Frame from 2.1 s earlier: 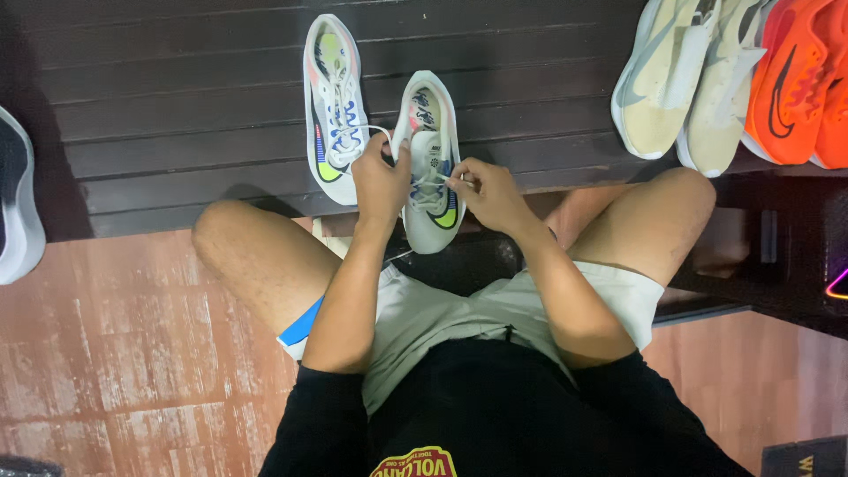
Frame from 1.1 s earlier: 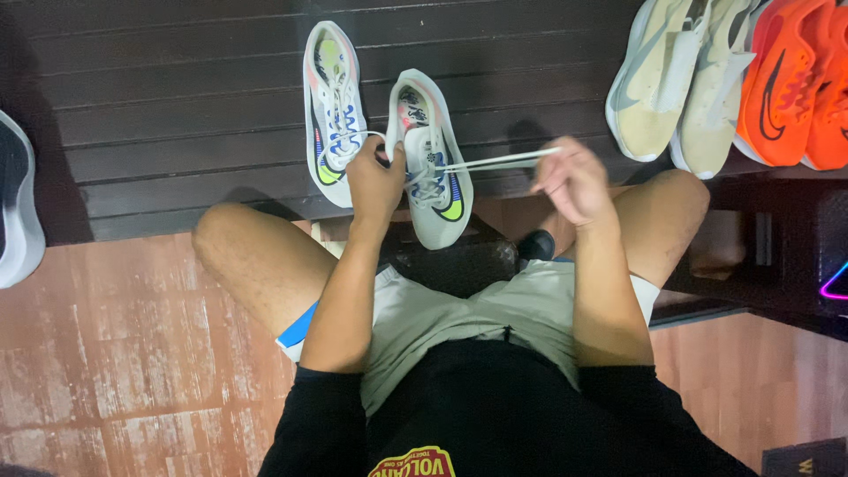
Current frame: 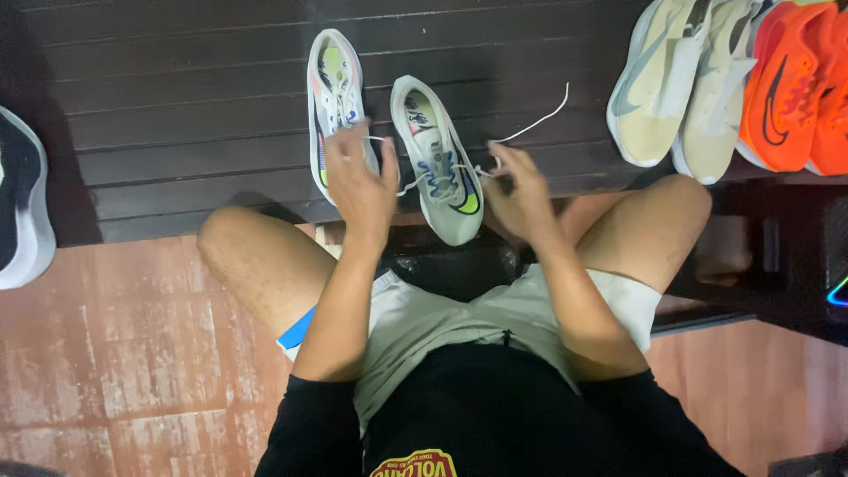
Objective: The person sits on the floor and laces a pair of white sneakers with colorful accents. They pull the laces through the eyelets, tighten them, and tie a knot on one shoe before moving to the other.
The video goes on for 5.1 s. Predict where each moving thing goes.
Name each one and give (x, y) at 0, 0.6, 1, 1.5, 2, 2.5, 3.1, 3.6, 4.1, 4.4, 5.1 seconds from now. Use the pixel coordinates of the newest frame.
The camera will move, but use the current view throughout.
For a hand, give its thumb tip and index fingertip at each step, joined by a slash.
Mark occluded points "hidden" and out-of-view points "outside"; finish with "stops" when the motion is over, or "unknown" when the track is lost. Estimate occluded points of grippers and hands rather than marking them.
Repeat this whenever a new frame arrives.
white sneaker with colorful accents: (436, 160) (432, 151) (440, 153) (438, 151) (439, 152) (442, 148) (442, 141) (433, 149) (434, 151) (429, 150) (426, 142)
white shoelace: (497, 148) (499, 142) (462, 183) (478, 233) (477, 261) (445, 257) (435, 162) (429, 181) (432, 188) (432, 198) (450, 203)
left hand: (383, 140)/(367, 121) (434, 185)/(435, 175) (454, 198)/(459, 193) (505, 312)/(490, 320) (487, 346)/(489, 352) (463, 380)/(452, 389) (440, 154)/(409, 125) (409, 153)/(414, 168) (395, 154)/(409, 173) (393, 161)/(398, 170) (386, 155)/(393, 157)
right hand: (484, 183)/(488, 144) (444, 195)/(454, 163) (448, 192)/(460, 155) (441, 190)/(457, 160) (443, 184)/(458, 153) (451, 183)/(464, 152) (441, 193)/(431, 159) (439, 188)/(440, 194) (442, 206)/(438, 196) (448, 224)/(452, 227) (467, 235)/(463, 236)

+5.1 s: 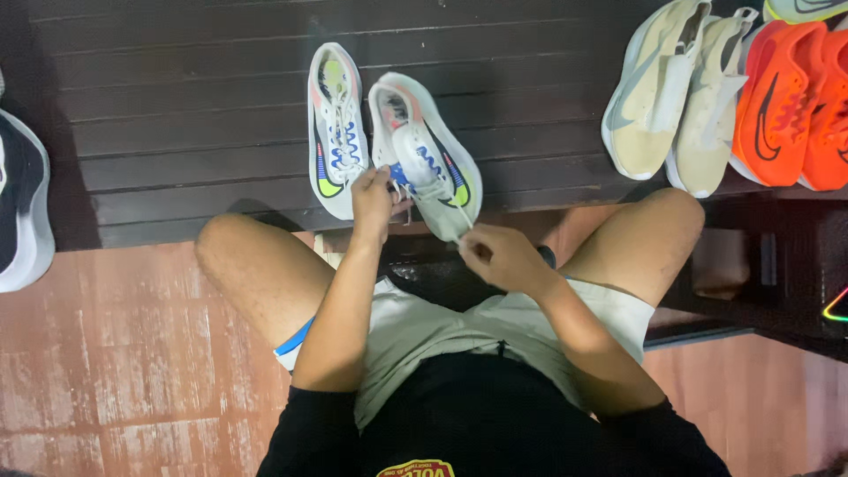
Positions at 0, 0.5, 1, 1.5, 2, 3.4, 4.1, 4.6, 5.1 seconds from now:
white shoelace: (447, 216) (438, 232) (450, 238) (455, 268) (468, 101) (457, 142) (445, 205) (448, 177) (447, 177)
left hand: (385, 168)/(392, 170) (396, 164)/(396, 167) (398, 162)/(397, 165) (397, 161)/(397, 163) (419, 173)/(403, 165) (400, 166)/(403, 162) (401, 167)/(404, 163) (418, 171)/(410, 162) (435, 173)/(405, 160)
right hand: (462, 249)/(459, 249) (464, 258)/(444, 257) (448, 304)/(434, 285) (460, 334)/(451, 340) (495, 161)/(490, 160) (439, 246)/(428, 242) (457, 282)/(449, 283) (425, 211)/(437, 195) (440, 208)/(436, 204)

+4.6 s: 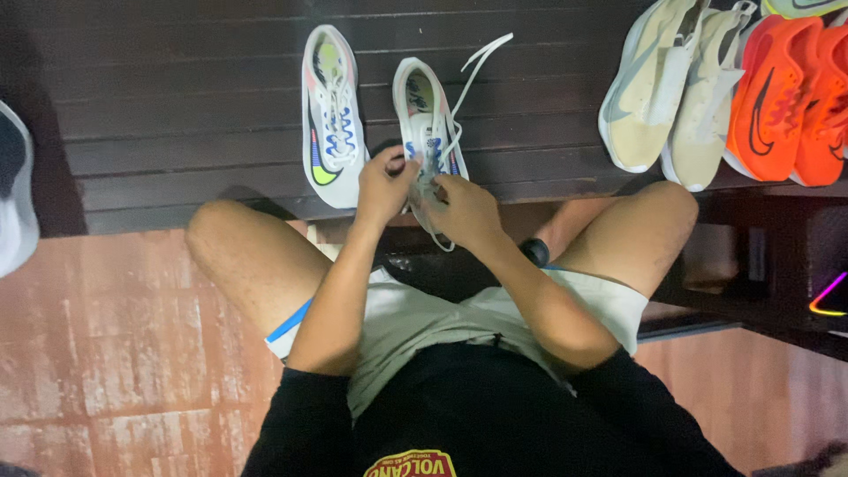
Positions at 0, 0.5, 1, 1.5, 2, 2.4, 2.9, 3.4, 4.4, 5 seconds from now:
white shoelace: (445, 166) (444, 166) (442, 188) (445, 181) (449, 189) (452, 205) (469, 216) (446, 211) (469, 231) (437, 208)
left hand: (415, 159)/(406, 149) (432, 161)/(402, 148) (424, 151)/(405, 143) (445, 194)/(435, 183) (457, 209)/(440, 202) (447, 213)/(448, 218) (482, 267)/(490, 268) (442, 200)/(433, 203) (470, 261)/(461, 271) (426, 205)/(414, 173)
right hand: (422, 200)/(434, 184) (437, 196)/(432, 192) (443, 281)/(445, 291) (465, 193)/(452, 172) (445, 183)/(439, 155) (440, 186)/(435, 161) (438, 179)/(436, 163) (449, 192)/(440, 155) (433, 197)/(437, 162) (446, 216)/(444, 201)

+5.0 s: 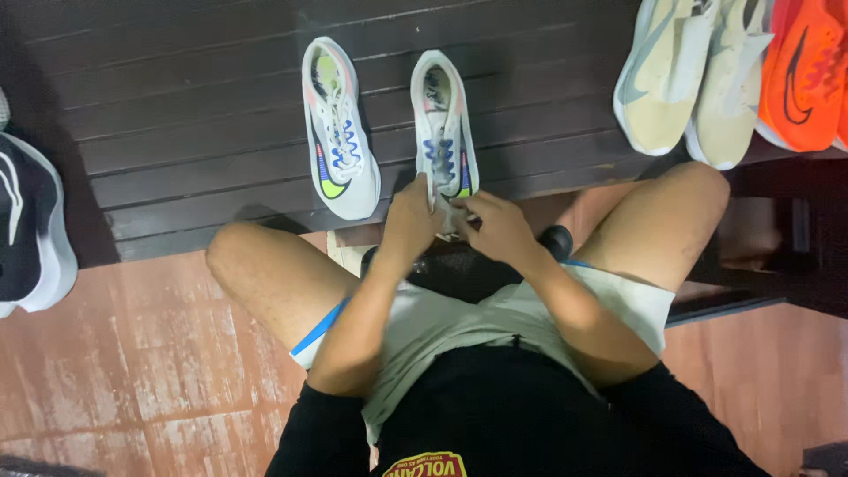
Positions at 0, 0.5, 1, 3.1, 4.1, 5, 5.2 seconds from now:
white shoelace: (448, 212) (353, 154) (359, 150) (628, 220) (448, 185) (450, 195) (465, 201)
left hand: (437, 210)/(422, 178) (305, 152)/(253, 139) (437, 204)/(438, 160) (435, 191)/(434, 167) (414, 179)/(412, 177) (446, 191)/(451, 186) (486, 198)/(478, 182)
right hand: (458, 220)/(454, 205) (441, 194)/(445, 182) (445, 216)/(444, 213) (755, 182)/(750, 176) (490, 175)/(484, 178) (463, 192)/(457, 192) (483, 181)/(477, 184)

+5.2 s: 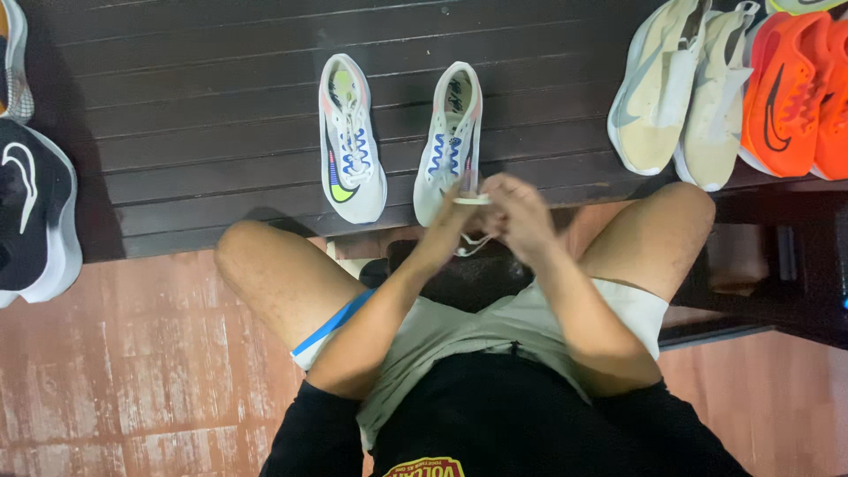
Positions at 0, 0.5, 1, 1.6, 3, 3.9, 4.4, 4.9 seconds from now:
white sneaker with colorful accents: (449, 140) (449, 140) (449, 140) (449, 140) (443, 145) (442, 145) (535, 64) (551, 58)
white sneaker with colorful accents: (351, 139) (351, 139) (351, 139) (351, 139) (351, 139) (351, 139) (349, 136) (424, 169)
white shoelace: (472, 203) (510, 176) (450, 211) (443, 169) (449, 122) (449, 116) hidden hidden
left hand: (493, 198)/(484, 186) (406, 165)/(420, 180) (431, 184)/(456, 190) (445, 180)/(439, 163) (452, 182)/(415, 141) (441, 172)/(426, 144) (351, 182)/(314, 180) (432, 230)/(399, 214)
right hand: (490, 185)/(483, 188) (629, 140)/(614, 142) (446, 185)/(437, 168) (427, 149)/(420, 155) (447, 133)/(471, 127) (459, 190)/(489, 166) (537, 127)/(571, 115) (546, 138)/(565, 129)

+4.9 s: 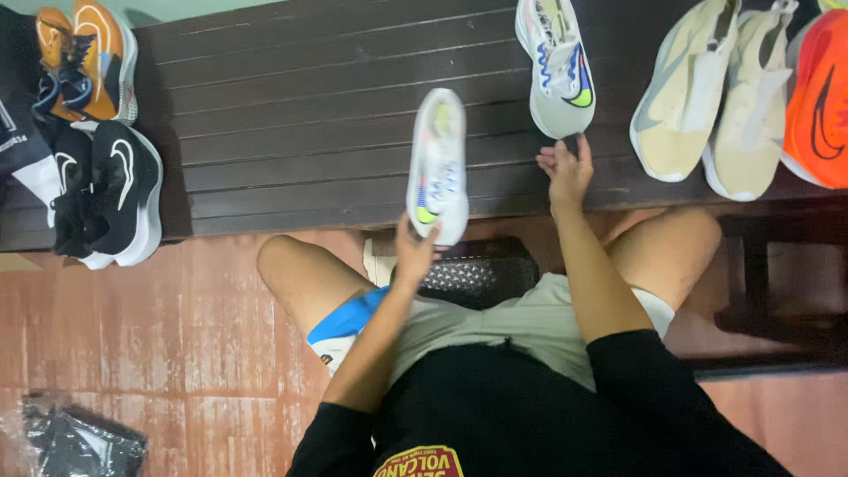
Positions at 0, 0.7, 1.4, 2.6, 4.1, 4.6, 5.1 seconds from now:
white sneaker with colorful accents: (437, 168) (466, 172) (461, 182) stops
left hand: (439, 224)/(412, 208) (465, 163)/(464, 138) (416, 145)/(428, 123) (437, 172)/(441, 165) (442, 178)/(443, 175) (443, 170)/(448, 168) (425, 166)/(429, 161)
right hand: (558, 141)/(582, 133) (454, 219)/(484, 159) (442, 225)/(473, 169) (456, 178)/(459, 171) (457, 176)/(459, 180) (455, 173)/(452, 168) (479, 160)/(476, 158)

